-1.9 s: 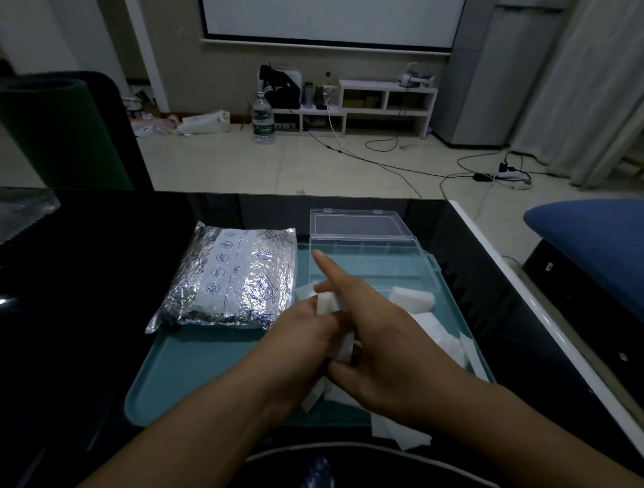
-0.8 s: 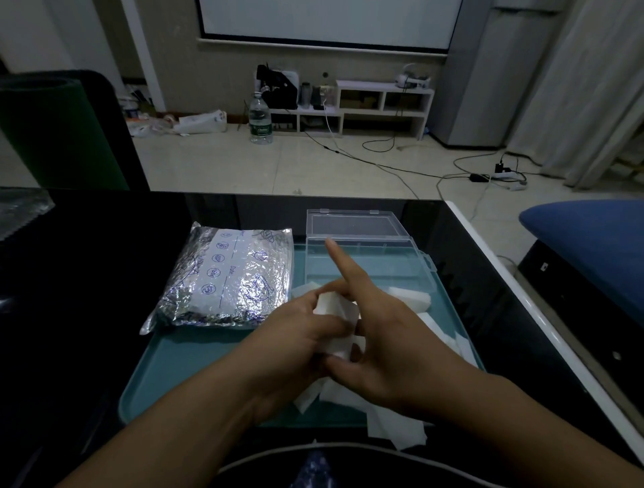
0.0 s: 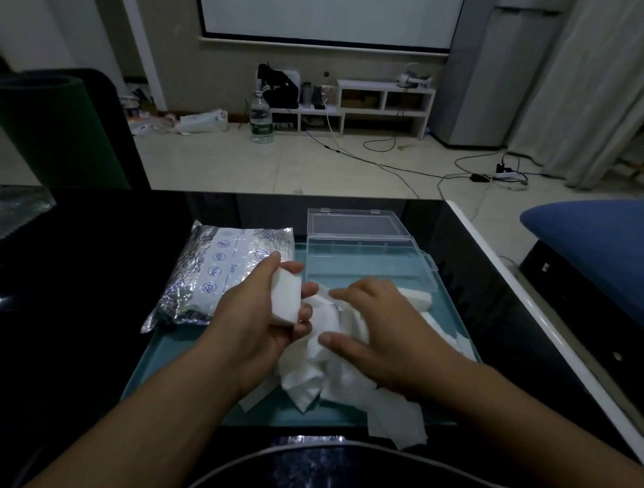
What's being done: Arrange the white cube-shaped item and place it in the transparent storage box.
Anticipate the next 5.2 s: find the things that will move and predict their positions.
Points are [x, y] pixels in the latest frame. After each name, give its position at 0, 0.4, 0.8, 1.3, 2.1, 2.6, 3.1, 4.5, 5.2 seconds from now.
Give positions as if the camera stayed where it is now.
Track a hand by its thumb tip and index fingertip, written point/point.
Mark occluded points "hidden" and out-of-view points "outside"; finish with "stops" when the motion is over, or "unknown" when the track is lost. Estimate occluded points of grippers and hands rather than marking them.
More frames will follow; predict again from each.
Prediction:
stack of white cotton pads: [286, 297] [283, 297] [287, 299] [324, 320] [321, 307] [323, 307] [317, 303] [288, 287] [324, 313]
white cotton pad: hidden [357, 315] [364, 301] [340, 296] hidden hidden hidden hidden hidden
white cotton pad: hidden hidden hidden hidden hidden hidden hidden [353, 320] [331, 306]
left hand: [284, 253]/[306, 268] [279, 253]/[302, 268] [283, 256]/[309, 271] [321, 273]/[354, 280] [317, 276]/[341, 262] [321, 279]/[352, 272] [316, 270]/[339, 257] [280, 257]/[303, 252] [321, 276]/[354, 269]
right hand: [319, 330]/[326, 283] [356, 296]/[366, 293] [367, 282]/[376, 286] [348, 282]/[343, 278] [317, 337]/[321, 253] [321, 343]/[325, 249] [328, 325]/[339, 235] [358, 291]/[360, 294] [335, 282]/[328, 281]

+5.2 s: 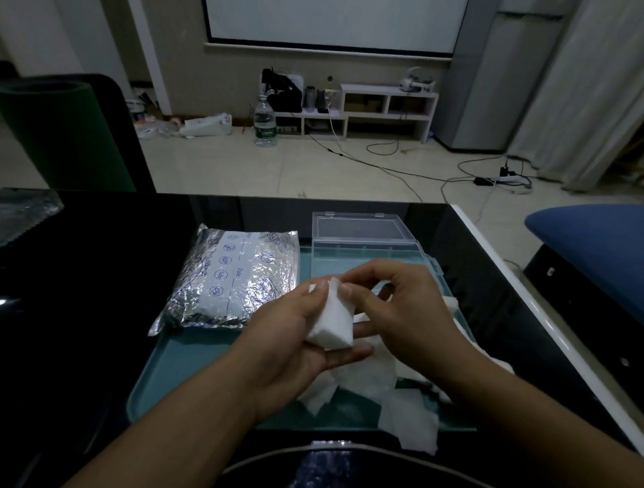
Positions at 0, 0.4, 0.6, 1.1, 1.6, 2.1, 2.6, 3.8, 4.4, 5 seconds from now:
stack of white cotton pads: [331, 317] [284, 286] [285, 290] [291, 296] [294, 297] [295, 300] [300, 301] [321, 313] [301, 306] [313, 304]
white cotton pad: hidden hidden hidden [358, 334] [359, 312] [379, 310] [375, 296] hidden hidden hidden
white cotton pad: hidden hidden hidden hidden hidden hidden hidden hidden [383, 318] [359, 285]
left hand: [328, 280]/[361, 273] [277, 257]/[296, 247] [275, 260]/[297, 255] [282, 266]/[304, 262] [284, 267]/[308, 263] [286, 268]/[308, 265] [292, 271]/[315, 269] [320, 278]/[343, 272] [292, 272]/[316, 271] [305, 270]/[330, 267]
right hand: [342, 286]/[335, 285] [352, 305]/[354, 287] [334, 326]/[346, 288] [354, 304]/[350, 295] [364, 283]/[366, 284] [387, 279]/[389, 282] [388, 270]/[387, 275] [325, 342]/[332, 305] [371, 315]/[365, 295] [368, 295]/[363, 257]

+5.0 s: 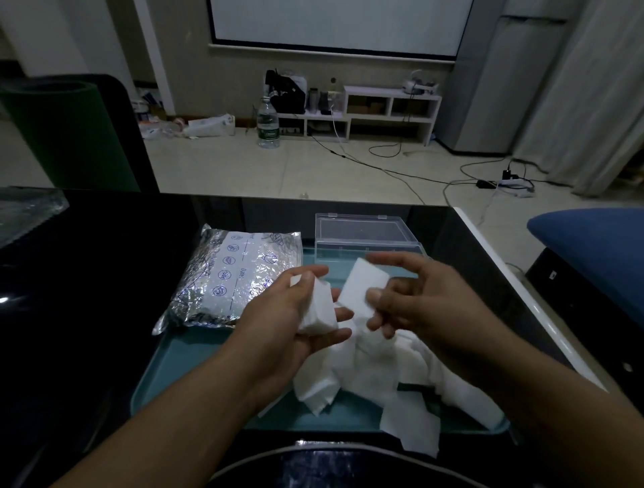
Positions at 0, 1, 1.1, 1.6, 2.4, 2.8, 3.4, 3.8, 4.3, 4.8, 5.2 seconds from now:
stack of white cotton pads: [316, 305] [310, 308] [307, 309] [328, 311] [291, 300] [292, 300] [312, 309] [305, 304] [279, 292] [281, 293] [290, 299]
white cotton pad: hidden [368, 317] [366, 319] [335, 307] hidden hidden hidden hidden hidden hidden hidden
left hand: [309, 271]/[333, 269] [301, 274]/[323, 275] [299, 275]/[321, 276] [316, 278]/[340, 277] [283, 264]/[301, 265] [282, 264]/[300, 266] [304, 273]/[327, 273] [297, 267]/[319, 266] [271, 257]/[292, 255] [272, 258]/[291, 257] [283, 263]/[301, 264]
right hand: [371, 297]/[366, 259] [368, 314]/[370, 297] [373, 303]/[374, 301] [342, 301]/[353, 303] [342, 347]/[334, 308] [345, 313]/[332, 309] [329, 317]/[320, 291] [327, 315]/[321, 299] [313, 361]/[297, 334] [328, 351]/[318, 335] [355, 348]/[344, 308]

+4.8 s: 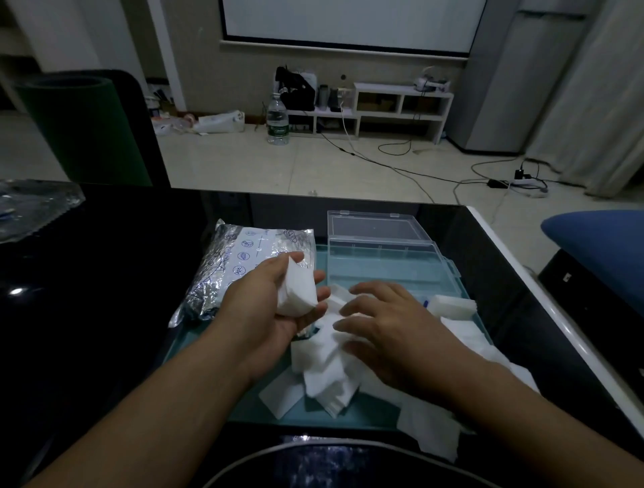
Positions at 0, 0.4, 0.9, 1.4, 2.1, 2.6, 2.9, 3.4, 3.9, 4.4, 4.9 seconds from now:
stack of white cotton pads: [297, 289] [306, 296] [309, 299] [311, 298] [314, 301] [314, 301] [317, 303] [332, 309] [330, 313] [327, 306] [340, 317]
white cotton pad: hidden hidden hidden [380, 342] [382, 341] [385, 319] [382, 303] [345, 300] hidden hidden hidden
left hand: [288, 254]/[307, 253] [300, 259]/[317, 260] [300, 262]/[320, 263] [302, 263]/[323, 262] [303, 266]/[325, 267] [303, 266]/[325, 266] [306, 268]/[327, 269] [327, 272]/[351, 270] [337, 279]/[352, 279] [329, 276]/[348, 266] [342, 273]/[376, 280]
right hand: [343, 348]/[332, 332] [370, 346]/[358, 305] [352, 329]/[359, 337] [367, 363]/[371, 341] [369, 367]/[367, 341] [369, 345]/[378, 318] [374, 310]/[383, 282] [333, 333]/[341, 282] [352, 315]/[347, 285] [367, 314]/[368, 284] [341, 349]/[345, 251]

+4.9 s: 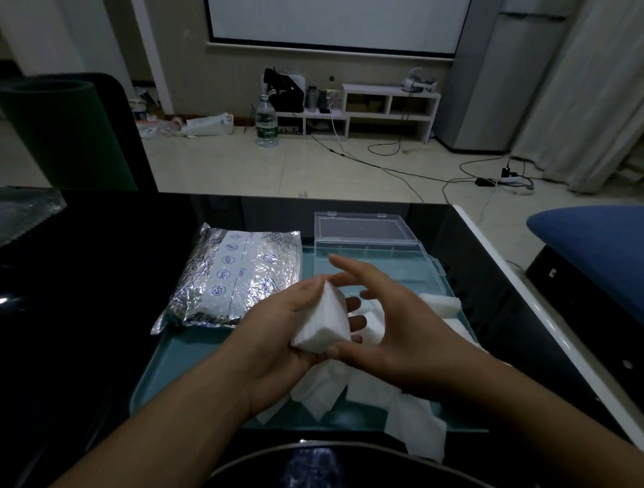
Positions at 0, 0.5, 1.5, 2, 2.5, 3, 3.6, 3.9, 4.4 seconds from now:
stack of white cotton pads: [323, 319] [326, 320] [335, 329] [347, 316] [344, 282] [348, 282] [340, 293] [347, 229] [329, 245]
left hand: [324, 275]/[359, 281] [324, 277]/[352, 285] [354, 328]/[371, 303] [346, 311]/[353, 315] [339, 284]/[320, 246] [343, 283]/[327, 235] [330, 290]/[310, 243] [310, 228]/[316, 214] [318, 239]/[326, 237]
right hand: [324, 351]/[327, 253] [320, 351]/[328, 245] [312, 363]/[314, 249] [320, 354]/[336, 244] [350, 292]/[327, 289] [358, 290]/[368, 241] [347, 294]/[336, 280] [352, 225]/[353, 225] [330, 240]/[343, 237]

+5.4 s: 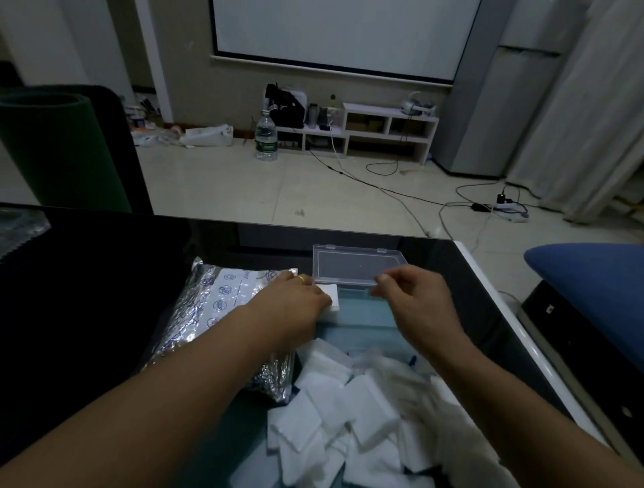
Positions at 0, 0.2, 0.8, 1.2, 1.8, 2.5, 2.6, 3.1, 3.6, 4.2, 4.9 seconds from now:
thin stack of white cotton pads: hidden hidden hidden hidden hidden [388, 381] [385, 382] [341, 405] [358, 411] [363, 413] [323, 403]
left hand: [310, 321]/[328, 298] [318, 313]/[345, 278] [391, 437]/[392, 387] [394, 430]/[392, 373] [401, 441]/[382, 368] [431, 424]/[376, 310] [391, 365]/[375, 343] [371, 394]/[378, 374] [344, 345]/[398, 369] [386, 386]/[406, 370] [340, 364]/[353, 363]
right hand: [378, 274]/[371, 280] [405, 345]/[393, 330] [435, 405]/[424, 370] [433, 470]/[428, 384] [407, 408]/[404, 371] [396, 394]/[393, 355] [392, 394]/[386, 358] [353, 474]/[356, 349] [347, 459]/[359, 340] [349, 453]/[364, 334] outside/[378, 458]

